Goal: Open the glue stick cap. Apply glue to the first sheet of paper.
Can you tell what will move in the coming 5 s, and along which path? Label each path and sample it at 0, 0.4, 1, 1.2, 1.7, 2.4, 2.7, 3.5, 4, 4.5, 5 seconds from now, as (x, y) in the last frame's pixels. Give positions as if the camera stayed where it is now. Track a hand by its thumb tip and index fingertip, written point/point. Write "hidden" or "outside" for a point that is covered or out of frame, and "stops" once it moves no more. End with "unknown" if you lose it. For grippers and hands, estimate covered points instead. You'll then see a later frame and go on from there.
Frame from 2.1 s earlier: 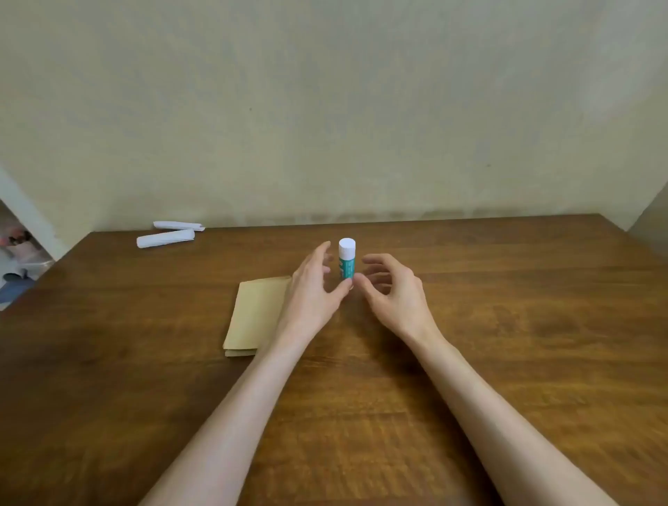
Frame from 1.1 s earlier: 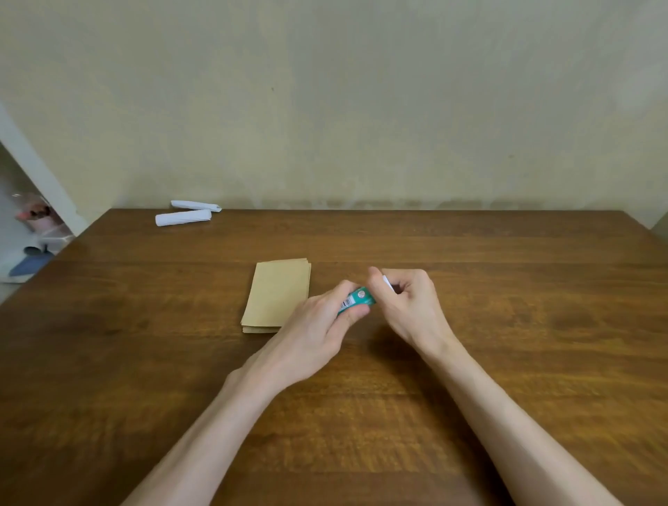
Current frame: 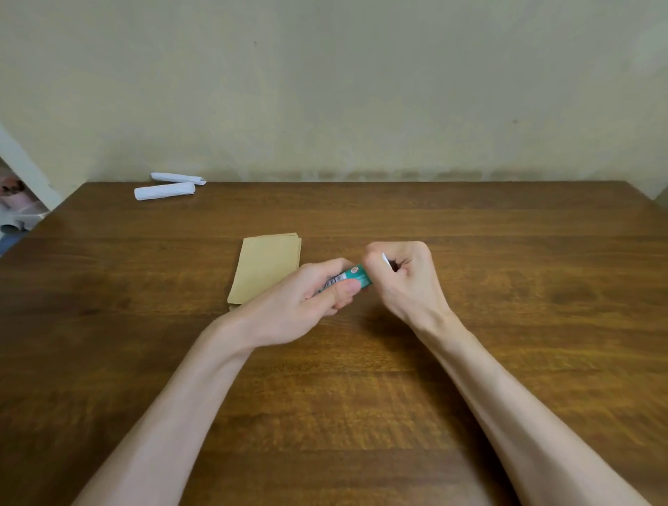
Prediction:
teal and white glue stick: (345, 280) (338, 270) (324, 266) (308, 258) (309, 251) (319, 252) (323, 251) (329, 255) stops
white glue stick cap: (385, 262) (371, 255) (385, 245) (390, 242) (348, 247) (336, 240) stops
left hand: (358, 283)/(360, 295) (353, 280)/(351, 266) (330, 265)/(327, 286) (324, 259)/(327, 265) (325, 251)/(320, 242) (321, 246)/(319, 237) (319, 248)/(321, 235) (325, 253)/(328, 235) (323, 255)/(327, 238) stops
right hand: (366, 252)/(389, 279) (353, 237)/(366, 285) (405, 220)/(424, 259) (378, 234)/(404, 264) (343, 251)/(353, 247) (340, 288)/(349, 266) (352, 271)/(346, 263) (354, 275)/(344, 277) (358, 274)/(346, 284) (348, 281)/(345, 273) (359, 270)/(340, 294)

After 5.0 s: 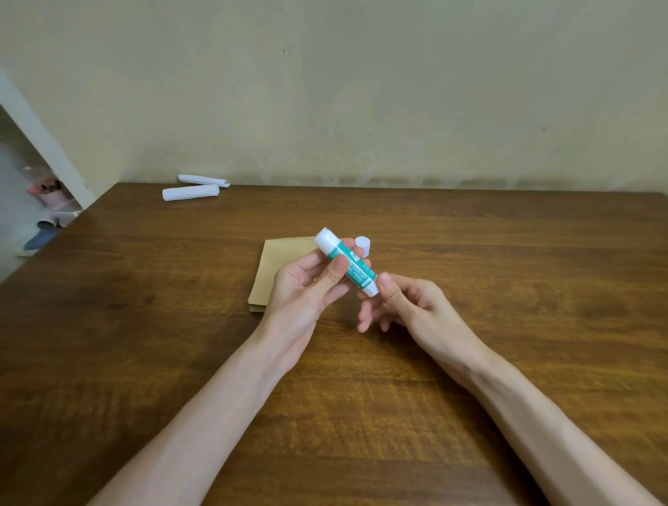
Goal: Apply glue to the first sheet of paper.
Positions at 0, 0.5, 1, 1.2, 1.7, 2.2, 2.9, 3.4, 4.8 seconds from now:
teal and white glue stick: (347, 262) (361, 268) (383, 246) (370, 235) (376, 220) (375, 222) (375, 222) (375, 222) (423, 212)
brown paper sheet: (282, 268) (282, 268) (282, 268) (282, 268) (282, 268) (282, 268) (295, 271) (360, 284) (411, 316)
left hand: (345, 258)/(354, 244) (370, 272)/(364, 252) (356, 262)/(347, 235) (353, 261)/(344, 235) (348, 262)/(340, 238) (281, 262)/(271, 230) (284, 260)/(277, 231) (307, 250)/(310, 224) (381, 322)/(376, 278)
right hand: (381, 276)/(360, 299) (350, 290)/(357, 272) (371, 260)/(380, 242) (359, 247)/(368, 230) (367, 238)/(379, 219) (346, 259)/(355, 265) (314, 266)/(322, 272) (383, 255)/(376, 255) (420, 210)/(423, 213)

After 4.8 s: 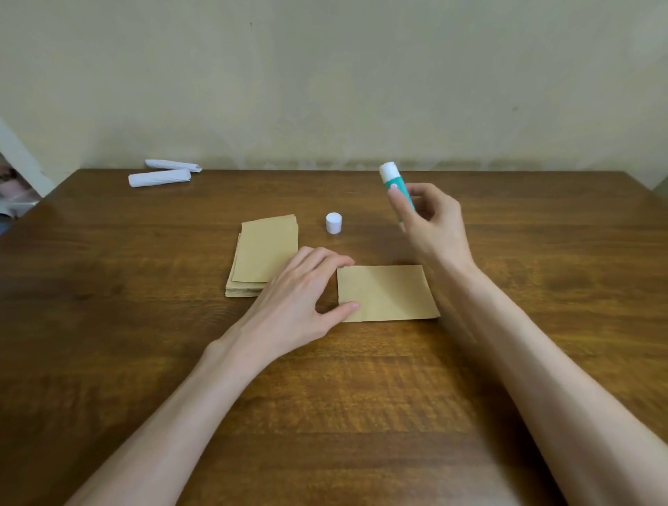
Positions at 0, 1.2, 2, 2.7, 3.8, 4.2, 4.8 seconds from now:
teal and white glue stick: (398, 191) (351, 267) (347, 266) (347, 257) (355, 249) (348, 266) (346, 257)
left hand: (358, 302)/(353, 258) (362, 311)/(346, 268) (362, 311)/(343, 266) (364, 313)/(339, 265) (364, 312)/(332, 258) (363, 312)/(336, 263) (362, 312)/(337, 264)
right hand: (395, 189)/(398, 192) (352, 282)/(345, 265) (343, 285)/(347, 260) (343, 275)/(348, 259) (350, 264)/(349, 248) (343, 281)/(345, 262) (343, 273)/(346, 258)

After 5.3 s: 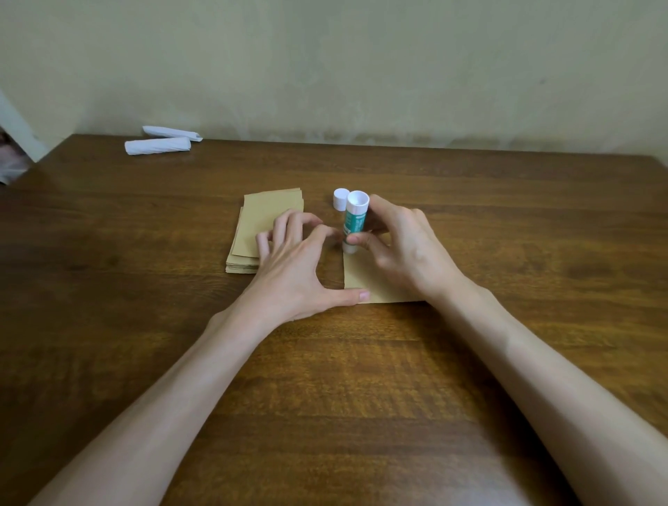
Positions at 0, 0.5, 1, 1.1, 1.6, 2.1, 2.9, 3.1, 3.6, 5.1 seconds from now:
teal and white glue stick: (354, 221) (365, 224) (357, 236) (357, 231) (358, 216) (361, 241) (356, 226) (355, 218) (375, 235) (381, 225)
left hand: (369, 294)/(340, 233) (370, 295)/(338, 236) (369, 294)/(341, 240) (370, 294)/(341, 243) (372, 292)/(342, 246) (372, 291)/(341, 242) (371, 291)/(340, 244) (371, 291)/(340, 244) (370, 289)/(342, 243) (370, 292)/(346, 249)
right hand: (349, 236)/(355, 221) (358, 239)/(359, 225) (357, 252)/(354, 237) (355, 247)/(354, 232) (353, 230)/(357, 216) (362, 256)/(355, 241) (351, 242)/(359, 226) (349, 235)/(358, 218) (364, 250)/(371, 233) (369, 240)/(378, 223)

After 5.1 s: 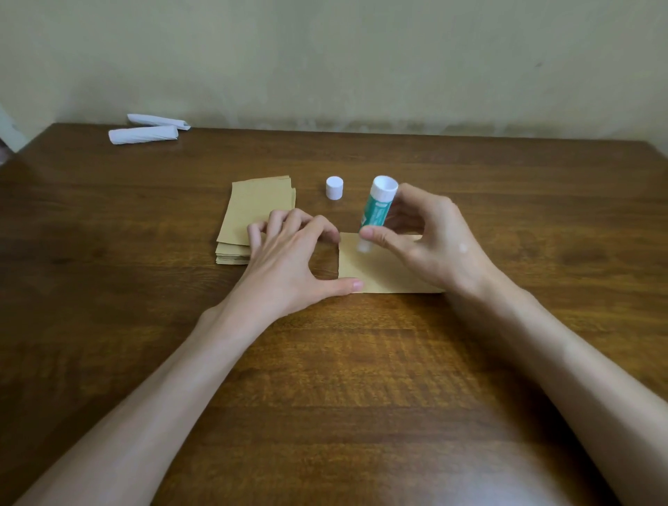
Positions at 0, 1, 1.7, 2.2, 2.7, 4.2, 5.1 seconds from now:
teal and white glue stick: (375, 213) (348, 212) (373, 227) (372, 231) (368, 215) (378, 227) (407, 185)
left hand: (365, 282)/(340, 239) (363, 284)/(332, 229) (364, 281)/(339, 234) (365, 281)/(340, 233) (364, 282)/(341, 237) (381, 313)/(392, 279) (379, 310)/(385, 279)
right hand: (363, 229)/(372, 211) (349, 227)/(347, 212) (367, 244)/(369, 218) (368, 243)/(373, 231) (364, 228)/(373, 214) (370, 242)/(373, 221) (395, 198)/(399, 186)

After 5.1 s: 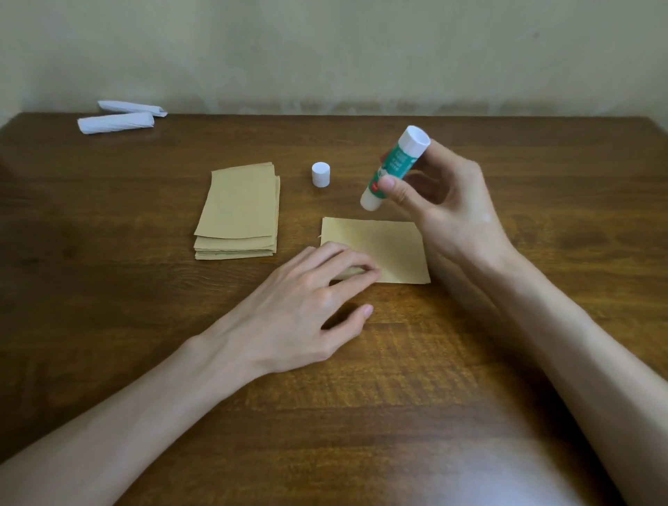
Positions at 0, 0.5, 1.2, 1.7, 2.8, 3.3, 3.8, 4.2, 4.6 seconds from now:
teal and white glue stick: (395, 168) (374, 216) (371, 192) (379, 207) (370, 190) (380, 200) (375, 206) (377, 193) (407, 179)
right hand: (382, 183)/(386, 170) (370, 232)/(370, 211) (368, 208)/(374, 190) (372, 219)/(372, 203) (368, 205)/(374, 186) (369, 214)/(378, 192) (374, 220)/(378, 204) (375, 207)/(378, 187) (396, 192)/(402, 172)

